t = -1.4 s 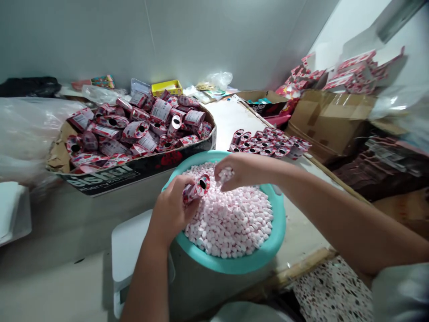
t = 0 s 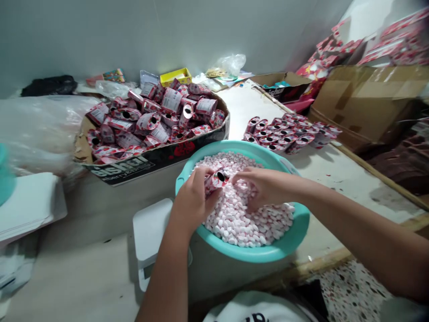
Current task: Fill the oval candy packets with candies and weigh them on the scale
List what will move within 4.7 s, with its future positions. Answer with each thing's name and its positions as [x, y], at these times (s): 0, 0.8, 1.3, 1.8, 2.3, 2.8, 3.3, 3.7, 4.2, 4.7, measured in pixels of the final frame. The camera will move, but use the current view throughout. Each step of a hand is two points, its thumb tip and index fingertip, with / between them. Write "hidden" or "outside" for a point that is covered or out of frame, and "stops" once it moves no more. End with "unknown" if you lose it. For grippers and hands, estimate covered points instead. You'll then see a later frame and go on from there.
right hand: [251, 207]/[235, 183] [223, 181]/[218, 168] [262, 214]/[245, 188] [244, 188]/[242, 179] [234, 170]/[236, 165] [229, 173]/[223, 176] [227, 173]/[226, 173] [228, 181]/[226, 181] [233, 183]/[230, 181] [227, 184]/[222, 185]

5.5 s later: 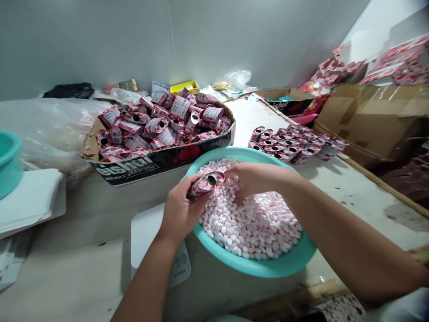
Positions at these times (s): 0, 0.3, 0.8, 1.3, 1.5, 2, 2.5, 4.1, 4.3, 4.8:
oval pink candy packet: [206, 185] [206, 185] [201, 187] [198, 189] [199, 187] [203, 187] [202, 187] [205, 185] [206, 185] [201, 187]
handful of pale pink candies: [232, 184] [233, 175] [228, 171] [222, 176] [223, 175] hidden hidden hidden hidden hidden
right hand: [237, 195]/[221, 183] [235, 183]/[232, 182] [217, 179]/[215, 177] [211, 184]/[206, 178] [213, 184]/[207, 176] [219, 179]/[217, 171] [220, 178]/[219, 183] [243, 187]/[237, 189] [232, 182]/[231, 180] [216, 178]/[210, 174]

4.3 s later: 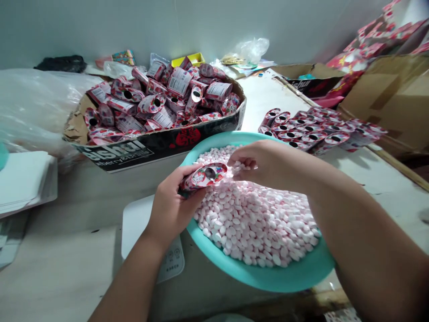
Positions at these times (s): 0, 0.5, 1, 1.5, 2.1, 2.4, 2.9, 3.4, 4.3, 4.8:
oval pink candy packet: [204, 177] [197, 179] [196, 180] [203, 178] [202, 179] [203, 179] [199, 181] [198, 181] [199, 176] [143, 182]
left hand: [208, 187]/[202, 169] [206, 187]/[202, 168] [207, 187]/[202, 168] [208, 187]/[202, 168] [208, 187]/[204, 168] [206, 188]/[203, 169] [205, 185]/[201, 169] [204, 186]/[201, 168] [200, 184]/[192, 166] [157, 190]/[130, 172]
right hand: [235, 174]/[234, 172] [215, 170]/[208, 164] [209, 177]/[209, 178] [228, 167]/[223, 173] [224, 170]/[218, 170] [224, 172]/[222, 179] [216, 172]/[210, 179] [213, 171]/[201, 178] [220, 176]/[216, 168] [229, 182]/[218, 170]

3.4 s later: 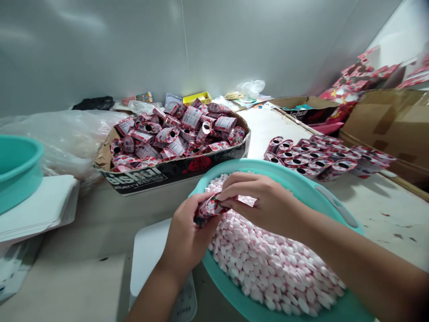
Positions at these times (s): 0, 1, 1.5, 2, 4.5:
oval pink candy packet: [211, 208] [212, 202] [164, 209] [139, 249] [154, 245]
left hand: [218, 214]/[214, 195] [214, 211]/[205, 192] [178, 217]/[152, 199] [148, 255]/[130, 237] [145, 257]/[165, 238]
right hand: [227, 199]/[216, 206] [232, 203]/[226, 194] [241, 209]/[229, 196] [235, 206]/[228, 194] unknown

